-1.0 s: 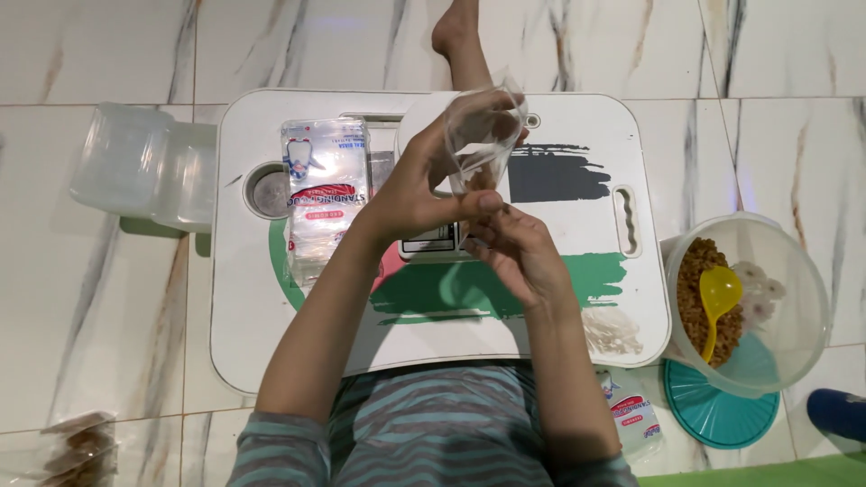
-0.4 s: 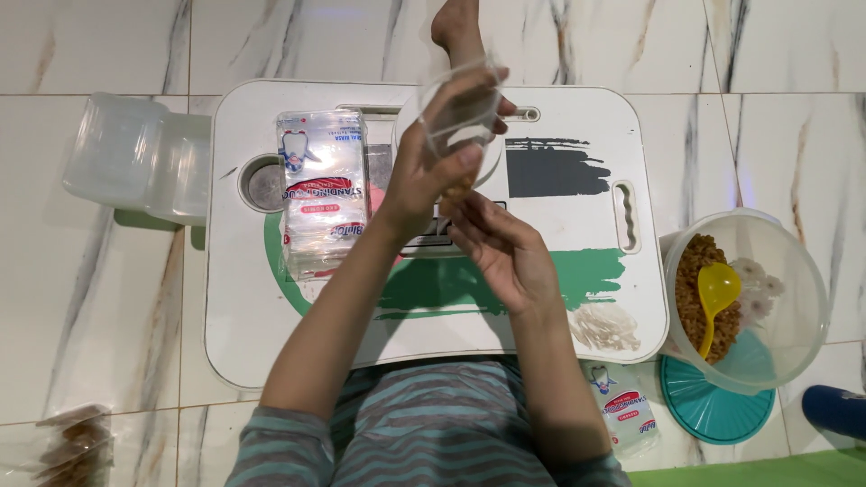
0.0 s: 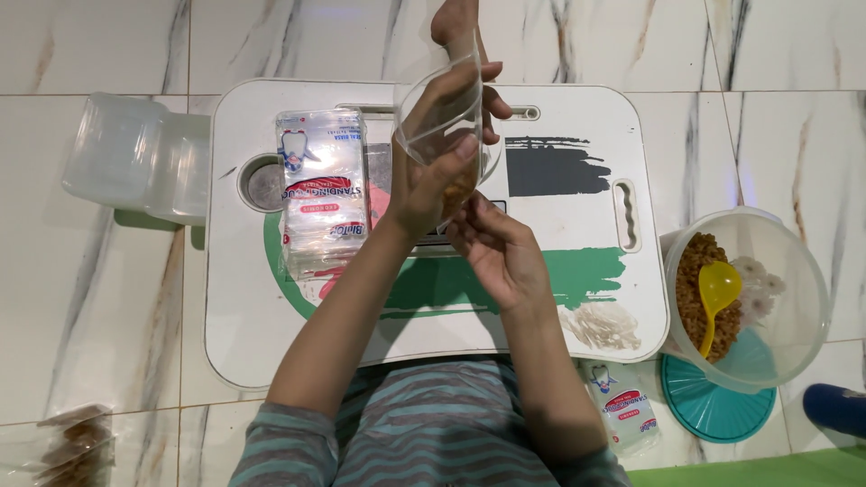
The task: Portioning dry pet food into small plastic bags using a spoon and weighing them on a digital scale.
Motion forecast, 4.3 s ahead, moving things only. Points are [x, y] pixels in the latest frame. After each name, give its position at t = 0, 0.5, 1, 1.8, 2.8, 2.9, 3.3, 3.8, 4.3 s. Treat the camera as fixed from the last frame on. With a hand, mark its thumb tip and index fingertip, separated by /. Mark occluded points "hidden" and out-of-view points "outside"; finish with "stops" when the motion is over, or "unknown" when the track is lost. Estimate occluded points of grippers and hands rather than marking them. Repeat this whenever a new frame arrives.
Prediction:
small clear plastic bag of pet food: [447, 145] [453, 144] [454, 141] [457, 80] [435, 92] [451, 89] [466, 195] [464, 218] [476, 212]
left hand: [472, 139]/[485, 74] [480, 139]/[499, 72] [481, 140]/[496, 69] [508, 119]/[458, 37] [495, 149]/[414, 21] [505, 119]/[439, 12] [499, 170]/[501, 162] [488, 205]/[487, 198] [447, 216]/[408, 155]
right hand: [477, 206]/[468, 196] [491, 197]/[476, 186] [483, 198]/[482, 198] [534, 166]/[530, 169] [562, 155]/[542, 161] [562, 155]/[546, 157] [515, 172]/[524, 141] [494, 196]/[498, 197] [521, 186]/[517, 192]

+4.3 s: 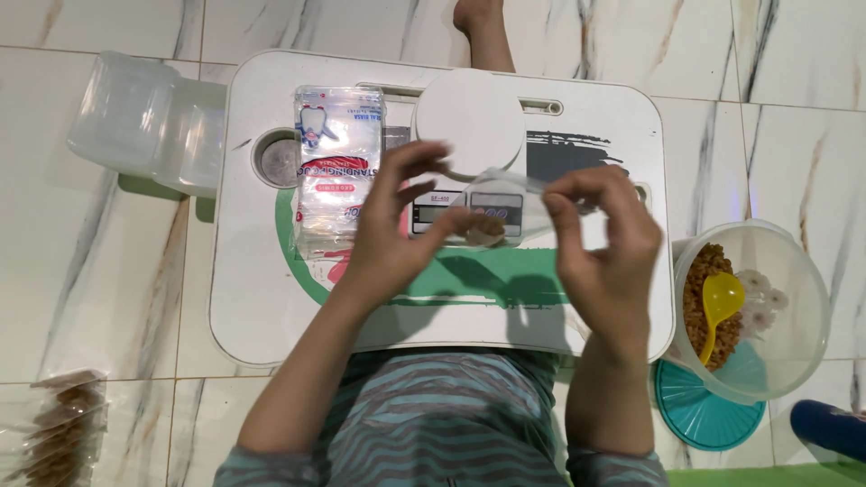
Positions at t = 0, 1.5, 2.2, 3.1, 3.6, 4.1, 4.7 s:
small clear plastic bag of pet food: [506, 210] [460, 234] [475, 242] [373, 273] outside [31, 394] [51, 387]
left hand: [475, 212]/[440, 146] [415, 241]/[412, 243] [426, 253]/[420, 239] [441, 312]/[332, 240] [93, 323]/outside [49, 368]/outside [67, 370]/outside
right hand: [555, 187]/[551, 193] [505, 235]/[512, 235] [533, 249]/[539, 247] [395, 292]/[398, 296] [435, 299]/[439, 263] [627, 174]/[615, 193] [675, 159]/[659, 182]

